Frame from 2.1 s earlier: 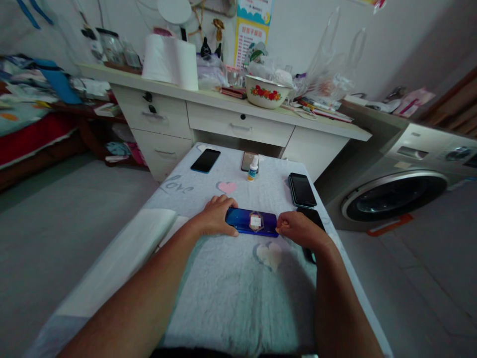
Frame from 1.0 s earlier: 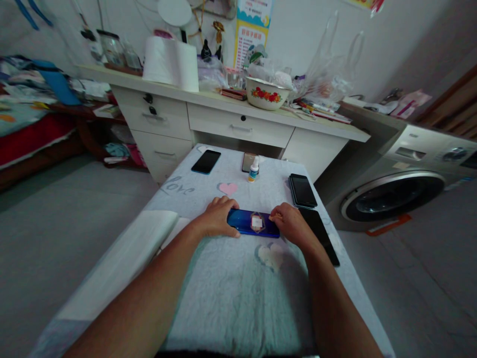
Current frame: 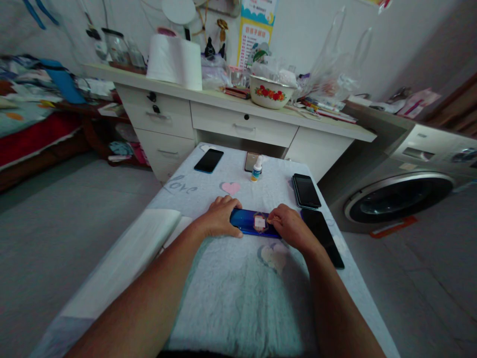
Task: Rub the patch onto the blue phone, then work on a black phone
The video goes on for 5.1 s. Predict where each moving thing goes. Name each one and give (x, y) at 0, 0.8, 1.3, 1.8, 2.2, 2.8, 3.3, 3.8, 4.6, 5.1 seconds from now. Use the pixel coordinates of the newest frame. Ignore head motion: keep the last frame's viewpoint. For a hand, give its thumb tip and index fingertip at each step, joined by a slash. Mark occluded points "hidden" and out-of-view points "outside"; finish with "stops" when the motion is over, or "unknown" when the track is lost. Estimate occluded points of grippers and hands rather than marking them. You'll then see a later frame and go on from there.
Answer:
right hand: (272, 220)/(268, 222) (275, 226)/(270, 228) (278, 221)/(275, 222) (276, 229)/(272, 230) (278, 215)/(276, 217) (285, 235)/(283, 237) (279, 214)/(279, 215) (271, 214)/(269, 216) (269, 233)/(266, 234) (279, 235)/(275, 237)

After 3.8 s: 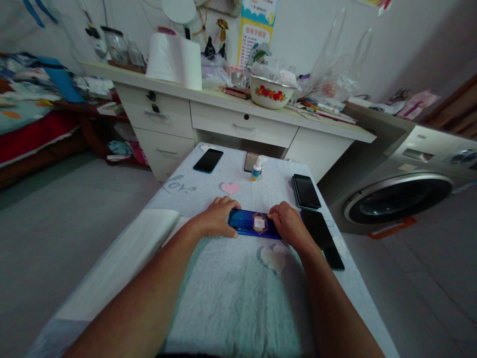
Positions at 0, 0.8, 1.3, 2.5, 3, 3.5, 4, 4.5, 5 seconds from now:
right hand: (271, 214)/(269, 216) (269, 233)/(266, 235) (278, 236)/(275, 238) (258, 234)/(253, 236) (243, 230)/(239, 234) (253, 230)/(246, 234) (250, 232)/(244, 235) (239, 232)/(237, 236) (256, 233)/(253, 238)

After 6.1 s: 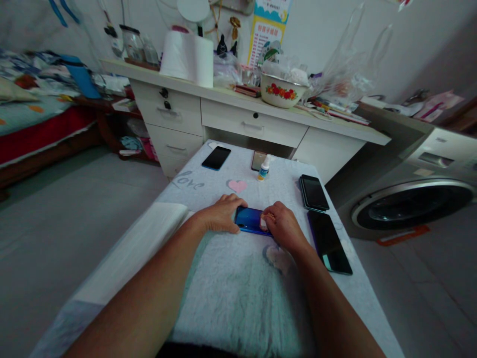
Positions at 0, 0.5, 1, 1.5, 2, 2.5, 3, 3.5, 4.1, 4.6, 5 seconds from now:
left hand: (235, 231)/(248, 210) (238, 233)/(247, 209) (238, 232)/(247, 210) (239, 231)/(247, 210) (239, 231)/(247, 210) (239, 231)/(247, 210) (238, 232)/(247, 210) (241, 232)/(248, 208) (253, 223)/(255, 220) (253, 224)/(255, 226) (244, 202)/(244, 206)
right hand: (266, 216)/(263, 217) (266, 217)/(262, 220) (267, 212)/(265, 215) (264, 212)/(260, 214) (263, 220)/(259, 224) (270, 229)/(266, 233) (273, 220)/(268, 222) (268, 221)/(264, 225) (262, 223)/(261, 224) (260, 224)/(259, 224) (272, 221)/(270, 221)

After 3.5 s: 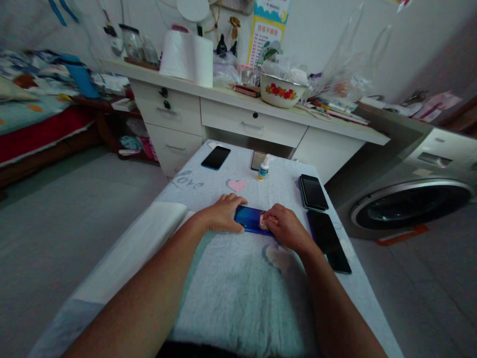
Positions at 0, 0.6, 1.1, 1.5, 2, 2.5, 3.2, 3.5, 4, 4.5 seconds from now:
left hand: (241, 231)/(248, 207) (252, 222)/(254, 220) (253, 223)/(254, 225) (244, 201)/(244, 206) (232, 194)/(230, 200) (252, 229)/(248, 201) (246, 234)/(247, 210) stops
right hand: (268, 221)/(263, 224) (261, 223)/(260, 223) (259, 223)/(258, 224) (271, 220)/(270, 220) (268, 213)/(265, 216) (265, 210)/(263, 212) (263, 212)/(261, 215) (268, 211)/(266, 215) (273, 218)/(270, 220) (268, 212)/(265, 216)

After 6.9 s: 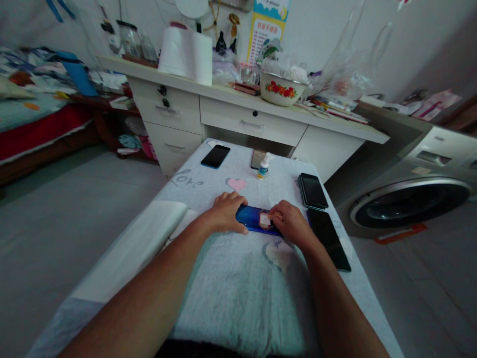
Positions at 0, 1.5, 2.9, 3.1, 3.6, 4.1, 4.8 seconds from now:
right hand: (272, 216)/(270, 218) (264, 210)/(261, 212) (266, 223)/(264, 227) (263, 219)/(260, 221) (268, 210)/(265, 213) (263, 211)/(260, 213) (270, 213)/(266, 214)

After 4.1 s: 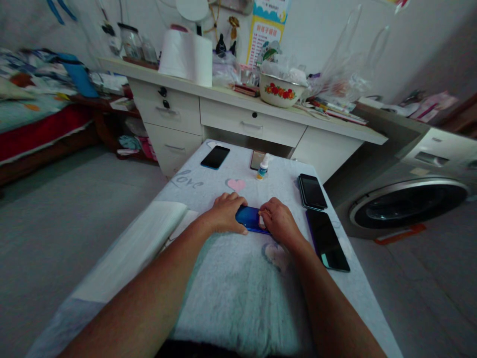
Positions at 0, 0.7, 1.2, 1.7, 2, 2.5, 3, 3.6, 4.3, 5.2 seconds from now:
right hand: (262, 212)/(259, 214) (269, 213)/(266, 215) (271, 222)/(267, 224) (270, 226)/(266, 227) (275, 219)/(273, 220) (274, 212)/(272, 214) (268, 213)/(264, 214) (278, 211)/(275, 213) (271, 209)/(269, 212) (271, 210)/(268, 214)

